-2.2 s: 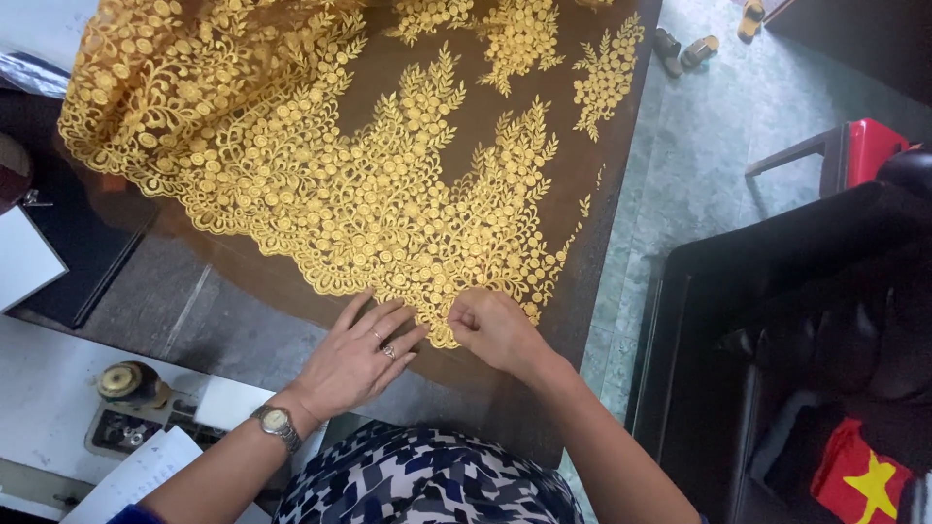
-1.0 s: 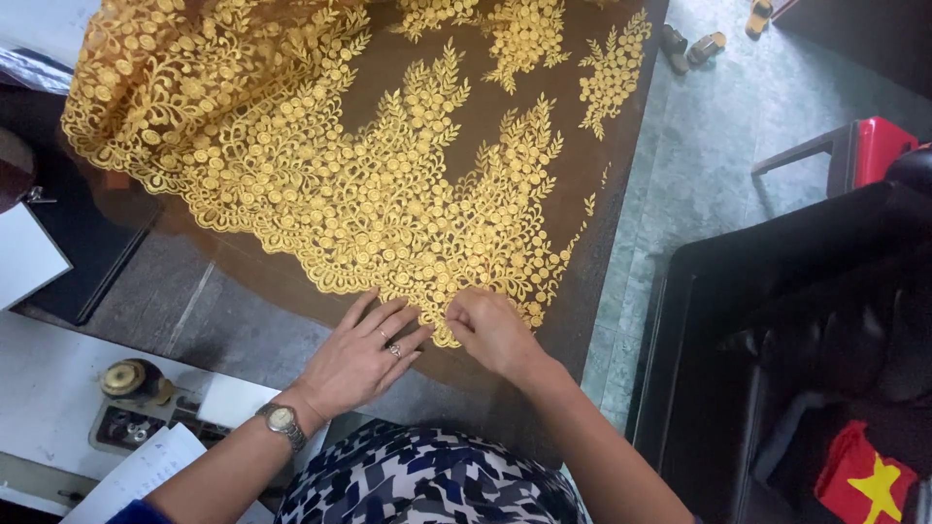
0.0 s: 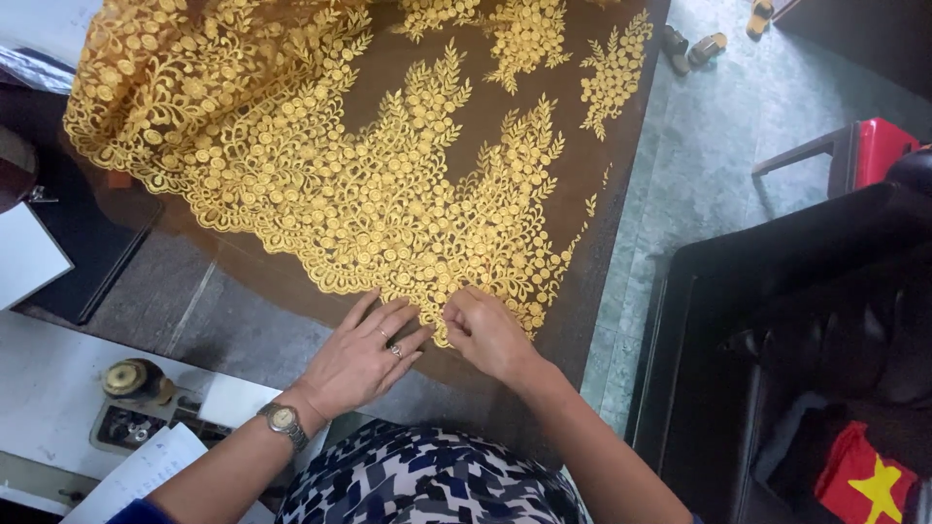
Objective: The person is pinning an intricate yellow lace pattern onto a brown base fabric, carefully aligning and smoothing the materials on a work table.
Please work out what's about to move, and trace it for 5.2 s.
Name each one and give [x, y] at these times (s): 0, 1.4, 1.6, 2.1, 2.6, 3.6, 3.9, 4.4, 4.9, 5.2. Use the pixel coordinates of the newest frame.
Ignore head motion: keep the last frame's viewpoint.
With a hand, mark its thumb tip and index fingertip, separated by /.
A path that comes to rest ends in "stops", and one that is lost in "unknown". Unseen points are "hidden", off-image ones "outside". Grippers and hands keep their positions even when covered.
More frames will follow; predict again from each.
sewing needle with thread: [441, 320] [435, 311] [418, 305] [413, 309] [415, 242] [480, 152] [484, 148] [457, 178] [423, 292] [406, 292]
left hand: [423, 356]/[428, 332] [422, 356]/[427, 333] [420, 355]/[423, 337] [418, 356]/[417, 341] [417, 352]/[421, 334] [417, 353]/[424, 331] [418, 354]/[425, 332] [418, 355]/[423, 331] [402, 324]/[401, 292] [406, 297]/[400, 292]
right hand: [448, 329]/[452, 323] [437, 321]/[439, 310] [423, 311]/[426, 303] [417, 310]/[423, 309] [427, 242]/[418, 238] [486, 158]/[485, 156] [491, 153]/[491, 149] [461, 185]/[460, 171] [432, 300]/[425, 297] [418, 297]/[412, 293]

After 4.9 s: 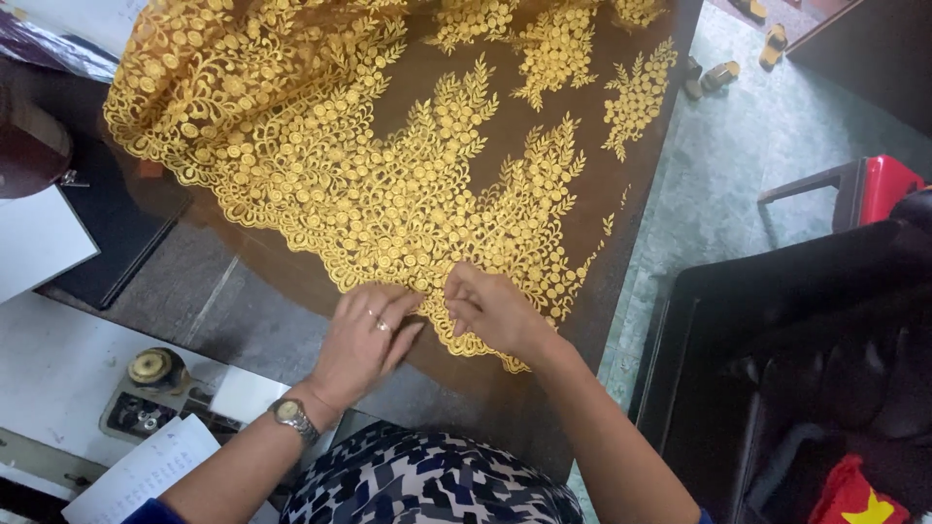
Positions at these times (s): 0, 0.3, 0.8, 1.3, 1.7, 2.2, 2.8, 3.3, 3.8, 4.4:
sewing needle with thread: [444, 298] [428, 298] [442, 296] [436, 307] [437, 310] [437, 309] [427, 305] [429, 304] [424, 306] [420, 305]
left hand: [421, 329]/[423, 297] [427, 303]/[421, 297] [405, 301]/[405, 288] [414, 337]/[422, 316] stops
right hand: [453, 307]/[447, 304] [440, 303]/[434, 299] [448, 302]/[451, 296] [441, 316]/[444, 312] [443, 318]/[447, 315] [445, 324]/[446, 318] [435, 311]/[437, 309] [438, 314]/[437, 306] [433, 314]/[435, 308] [427, 312]/[432, 301]

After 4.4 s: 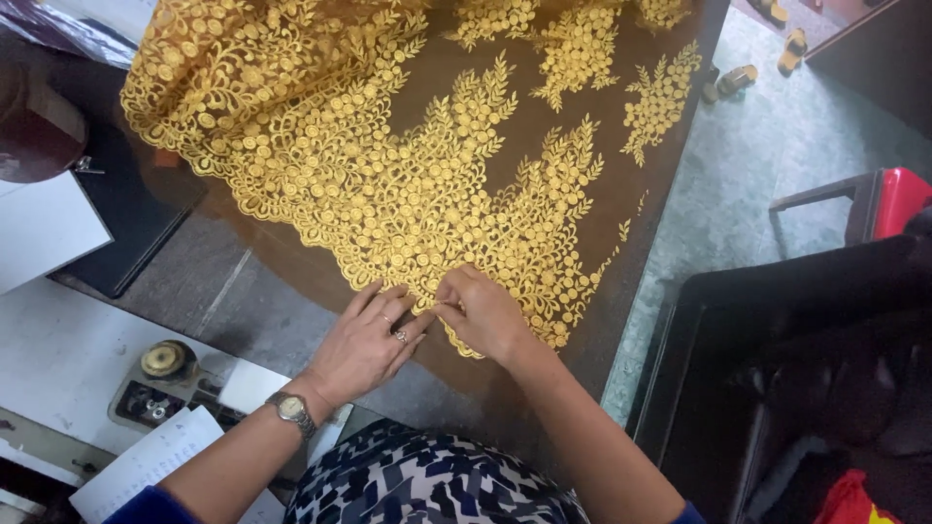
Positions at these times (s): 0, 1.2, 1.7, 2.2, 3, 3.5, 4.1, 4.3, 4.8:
sewing needle with thread: [433, 306] [405, 284] [453, 198] [479, 170] [460, 181] [437, 253] [423, 293] stops
left hand: [426, 339]/[429, 322] [421, 336]/[421, 325] [423, 336]/[431, 317] [423, 337]/[430, 318] [430, 340]/[442, 315] [401, 328]/[403, 298] [405, 334]/[409, 306] stops
right hand: [439, 313]/[444, 302] [413, 284]/[416, 287] [458, 197]/[454, 194] [481, 170]/[478, 168] [466, 184]/[457, 179] [443, 261]/[439, 258] [425, 298]/[429, 296] stops

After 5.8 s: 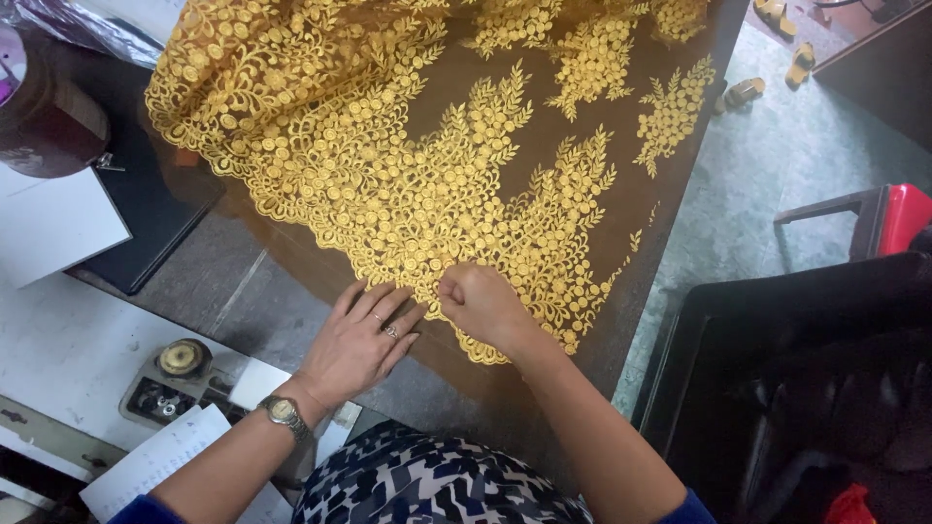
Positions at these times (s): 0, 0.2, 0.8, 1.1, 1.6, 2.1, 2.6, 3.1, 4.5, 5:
sewing needle with thread: [438, 300] [438, 300] [431, 300] [426, 302] [427, 299] [429, 298] [428, 297] [430, 297] [400, 281] [382, 242]
right hand: [443, 300]/[450, 301] [443, 301]/[449, 301] [436, 300]/[438, 300] [431, 300]/[436, 300] [431, 301]/[436, 298] [433, 304]/[434, 298] [434, 303]/[435, 298] [436, 304]/[435, 297] [403, 282]/[406, 275] [389, 243]/[387, 244]

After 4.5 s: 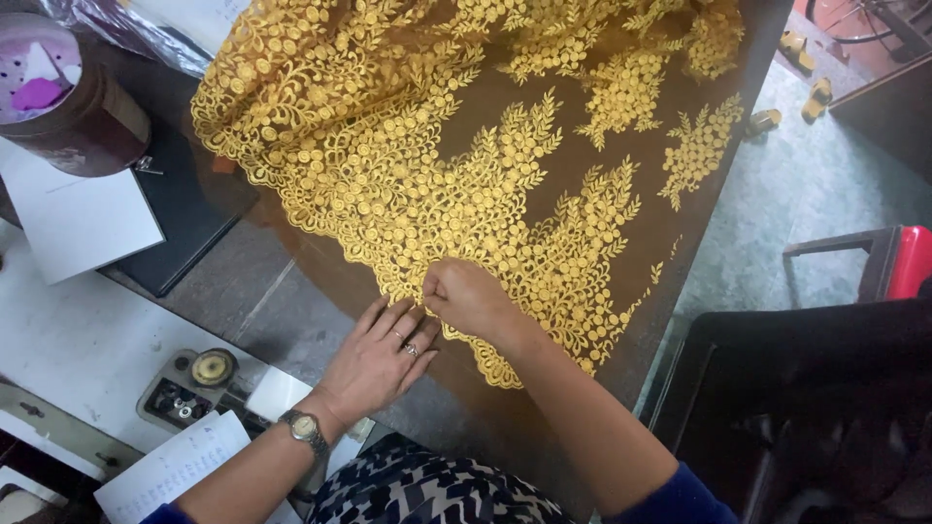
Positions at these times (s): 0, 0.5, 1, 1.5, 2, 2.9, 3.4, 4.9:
sewing needle with thread: [424, 300] [412, 262] [457, 203] [473, 188] [463, 193] [474, 182] [467, 240] [430, 305]
left hand: [437, 355]/[433, 333] [438, 353]/[430, 334] [437, 352]/[432, 331] [434, 354]/[436, 325] [434, 354]/[435, 327] [437, 355]/[443, 325] [470, 384]/[485, 328] [410, 334]/[416, 314]
right hand: [427, 301]/[431, 294] [418, 263]/[416, 264] [462, 202]/[459, 204] [475, 188]/[473, 189] [467, 198]/[462, 187] [479, 189]/[471, 185] [475, 248]/[471, 242] [434, 313]/[437, 312]

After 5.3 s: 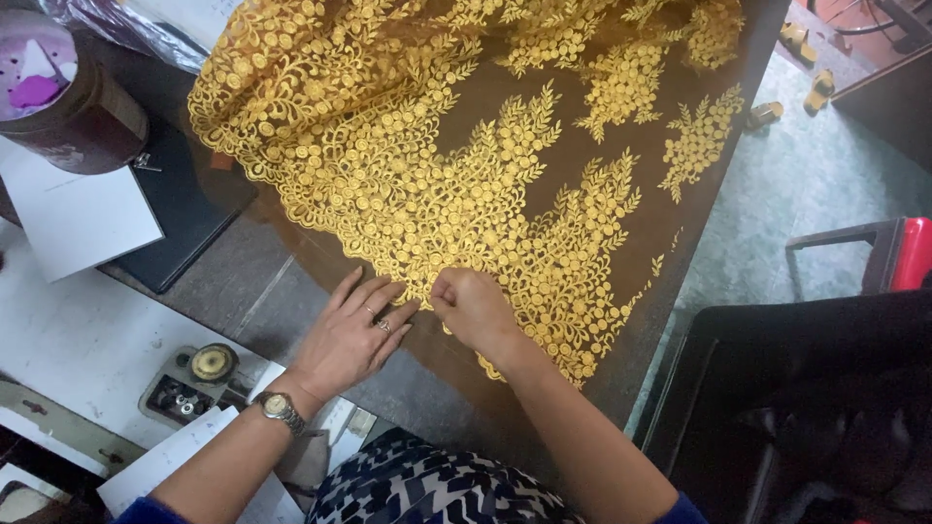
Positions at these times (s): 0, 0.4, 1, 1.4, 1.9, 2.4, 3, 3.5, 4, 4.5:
sewing needle with thread: [431, 300] [423, 300] [426, 300] [421, 298] [425, 299] [419, 294] [399, 280] [397, 278] [385, 246] [424, 186]
right hand: [432, 308]/[436, 305] [427, 300]/[430, 300] [428, 302]/[431, 299] [423, 299]/[426, 296] [427, 302]/[431, 299] [424, 300]/[425, 294] [404, 286]/[405, 279] [401, 284]/[406, 278] [390, 247]/[393, 246] [430, 186]/[428, 186]

